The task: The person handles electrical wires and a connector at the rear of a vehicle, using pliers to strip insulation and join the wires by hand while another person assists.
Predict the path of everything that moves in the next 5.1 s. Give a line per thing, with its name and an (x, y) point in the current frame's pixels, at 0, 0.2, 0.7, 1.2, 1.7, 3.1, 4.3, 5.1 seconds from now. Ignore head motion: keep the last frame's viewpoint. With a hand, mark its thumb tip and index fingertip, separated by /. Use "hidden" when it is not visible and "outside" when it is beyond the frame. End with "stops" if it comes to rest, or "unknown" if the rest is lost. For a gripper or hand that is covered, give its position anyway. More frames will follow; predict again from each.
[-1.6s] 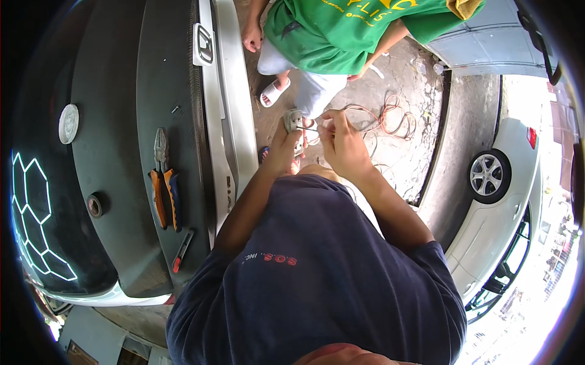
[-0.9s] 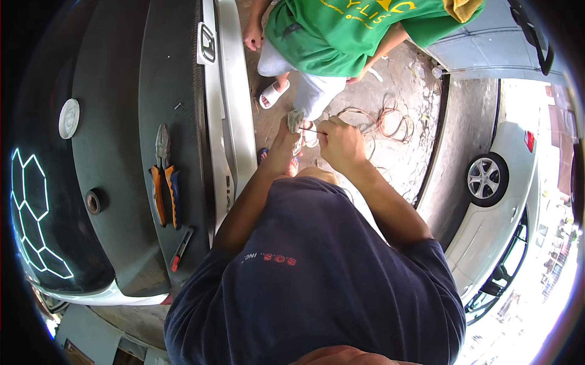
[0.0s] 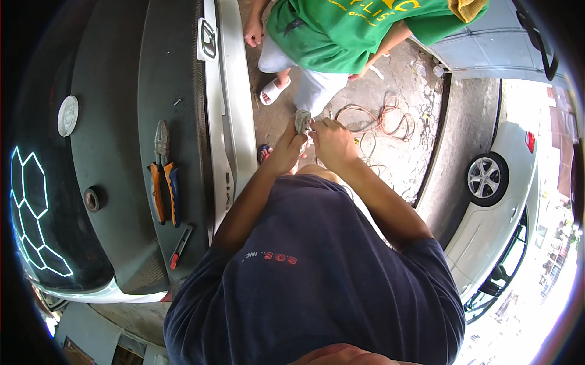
gray socket back plate: (300, 122) (302, 123) (297, 120) (297, 119) (290, 117) (288, 112) (310, 108) (303, 81)
gray slotted socket cover: (304, 121) (307, 122) (302, 118) (302, 116) (297, 113) (295, 111) (348, 114) (334, 142)
yellow-handled screwdriver: (313, 130) (312, 132) (313, 129) (322, 126) (207, 84) (311, 124) (335, 147) hidden
left hand: (305, 138)/(309, 120) (307, 138)/(309, 120) (303, 133)/(307, 116) (300, 125)/(307, 115) (291, 118)/(298, 115) (285, 115)/(299, 105) (294, 96)/(316, 89) (280, 73)/(296, 59)
right hand: (317, 136)/(317, 132) (316, 135)/(317, 133) (308, 132)/(309, 127) (314, 125)/(315, 121) (201, 92)/(198, 86) (294, 130)/(305, 119) (359, 108)/(341, 106) (324, 148)/(322, 143)

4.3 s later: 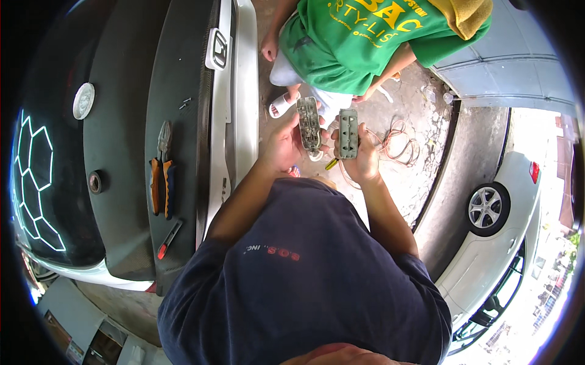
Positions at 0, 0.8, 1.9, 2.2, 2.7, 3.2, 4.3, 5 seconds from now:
orange electrical cord: (396, 144) (396, 144) (396, 144) (343, 124) (350, 128) (333, 137) (277, 156) (278, 163)
gray socket back plate: (309, 124) (313, 101) (296, 108) (295, 111) (210, 66) (178, 54) (153, 64) (153, 64)
gray slotted socket cover: (347, 133) (331, 160) (362, 161) (373, 145) (375, 155) (369, 164) (207, 74) (182, 12)
left hand: (295, 111)/(318, 106) (282, 88)/(301, 75) (273, 95)/(293, 82) (267, 94)/(299, 88) (203, 65)/(208, 54) (173, 50)/(169, 55) (263, 164)/(276, 155) (265, 178)/(274, 187)
right hand: (359, 128)/(341, 125) (319, 164)/(318, 159) (351, 158)/(350, 152) (362, 143)/(360, 150) (363, 149)/(358, 157) (356, 159)/(353, 169) (211, 87)/(211, 71) (185, 24)/(192, 6)

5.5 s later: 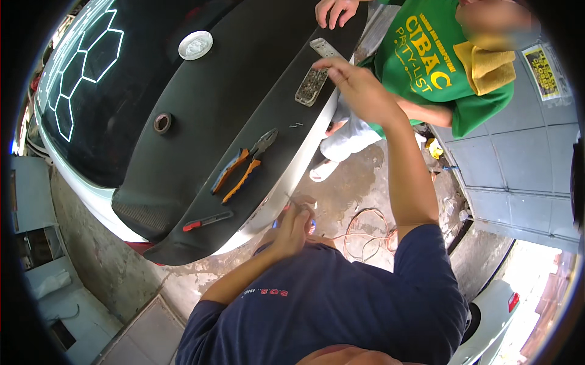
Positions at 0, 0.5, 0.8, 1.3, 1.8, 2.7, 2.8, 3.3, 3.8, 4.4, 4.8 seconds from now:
orange and blue pliers: (249, 158) (249, 158) (249, 158) (249, 158) (249, 158) (249, 158) (249, 158) (249, 158) (257, 153) (318, 243) (364, 296)
orange electrical cord: (300, 208) (299, 212) (301, 210) (311, 212) (306, 211) (340, 230) (340, 237) (270, 297) (230, 291) (264, 284) (375, 301)
gray socket back plate: (311, 86) (311, 86) (311, 86) (322, 83) (314, 81) hidden hidden hidden hidden hidden hidden
left hand: (303, 212)/(310, 202) (307, 215)/(311, 214) (306, 218)/(308, 215) (313, 217)/(312, 216) (310, 218)/(311, 218) (339, 231)/(344, 229) (338, 237)/(343, 235) (266, 279)/(278, 271) (233, 278)/(239, 268) (270, 266)/(270, 283) (369, 288)/(377, 277)
right hand: (335, 76)/(324, 67) (274, 104)/(265, 92) (277, 104)/(269, 95) (335, 92)/(329, 85) (331, 86)/(325, 79) (362, 235)/(364, 232) (359, 246)/(359, 243) (277, 261)/(268, 262) (242, 141)/(261, 118) (325, 258)/(325, 225) (353, 306)/(362, 291)

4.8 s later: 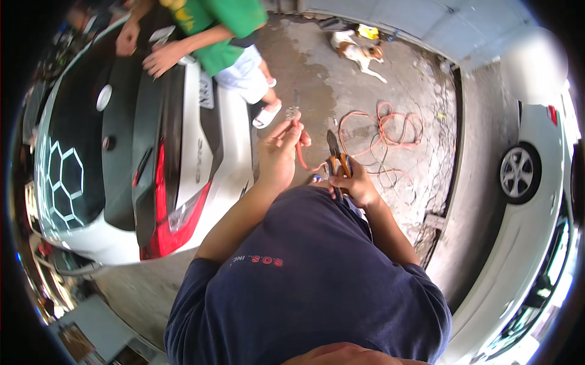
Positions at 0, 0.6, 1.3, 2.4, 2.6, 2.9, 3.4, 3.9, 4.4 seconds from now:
orange and blue pliers: (338, 161) (372, 183) (358, 191) (347, 181) (353, 182) (359, 191) (353, 165) (363, 168) (362, 164)
orange electrical cord: (297, 132) (369, 153) (351, 172) (347, 155) (353, 156) (363, 173) (352, 148) (360, 150) (360, 140)
left hand: (296, 132)/(300, 118) (369, 156)/(366, 154) (354, 178)/(351, 176) (344, 166)/(340, 163) (354, 170)/(352, 166) (364, 177)/(362, 173) (353, 150)/(352, 147) (362, 156)/(359, 157) (363, 143)/(356, 145)
right hand: (334, 178)/(337, 160) (366, 198)/(361, 198) (349, 202)/(348, 201) (341, 192)/(335, 192) (343, 194)/(343, 196) (349, 197)/(348, 203) (341, 182)/(339, 173) (355, 193)/(367, 161) (355, 191)/(355, 189)

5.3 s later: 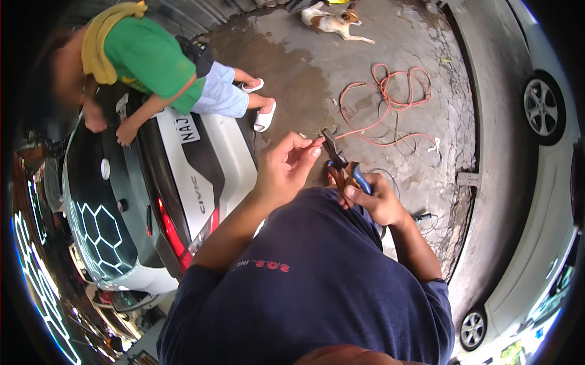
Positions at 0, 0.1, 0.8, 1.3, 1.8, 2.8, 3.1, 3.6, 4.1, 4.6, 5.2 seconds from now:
orange and blue pliers: (342, 167) (327, 170) (157, 180) (142, 181) stops
red and black utility knife: (149, 220) (149, 220) (149, 220) (149, 220) (150, 218) (222, 191) (219, 213) (164, 217) (162, 227) (165, 224) (155, 229)
orange electrical cord: (317, 141) (305, 145) (278, 203) (214, 241) (192, 235) (216, 200) (204, 212) (154, 224) (161, 225) stops
left hand: (315, 151)/(311, 150) (303, 154)/(299, 148) (236, 219)/(236, 220) (214, 242)/(215, 238) (192, 236)/(195, 230) (217, 207)/(220, 197) (203, 218)/(203, 216) (157, 227)/(155, 225) (164, 230)/(165, 228) (171, 237)/(168, 234) (171, 235)/(169, 236)
right hand: (344, 191)/(348, 194) (352, 195)/(353, 203) (169, 185)/(166, 171) (149, 176)/(141, 171) (162, 206)/(157, 199) (236, 192)/(239, 187) (228, 210)/(225, 200) (176, 213)/(170, 204) (174, 221)/(165, 217) (179, 217)/(169, 215) (164, 222)/(163, 216)

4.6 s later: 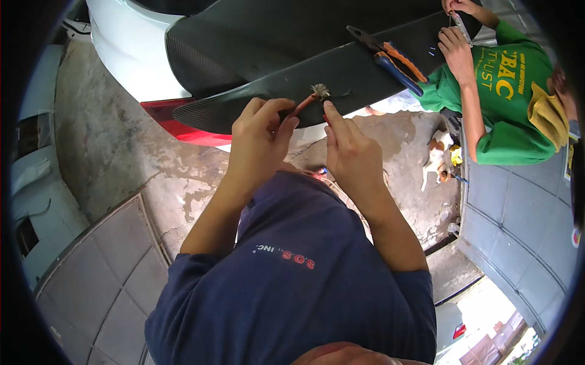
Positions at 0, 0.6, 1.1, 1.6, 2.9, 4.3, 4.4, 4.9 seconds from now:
red and black utility knife: (326, 115) (336, 118) (336, 106) (386, 90) (369, 70) (346, 88) (352, 91) (380, 132)
orange electrical cord: (304, 103) (309, 103) (309, 100) (305, 104) (307, 99) (309, 97) (308, 97) (331, 118)
left hand: (295, 120)/(295, 111) (301, 121)/(296, 117) (293, 110)/(291, 105) (293, 112)/(290, 107) (295, 105)/(294, 101) (293, 105)/(291, 101) (294, 107)/(291, 100) (319, 130)/(316, 131)
right hand: (332, 132)/(330, 108) (340, 126)/(336, 107) (345, 109)/(340, 98) (329, 107)/(323, 101) (332, 101)/(317, 93) (349, 95)/(345, 88) (350, 100)/(351, 90) (349, 129)/(349, 117)

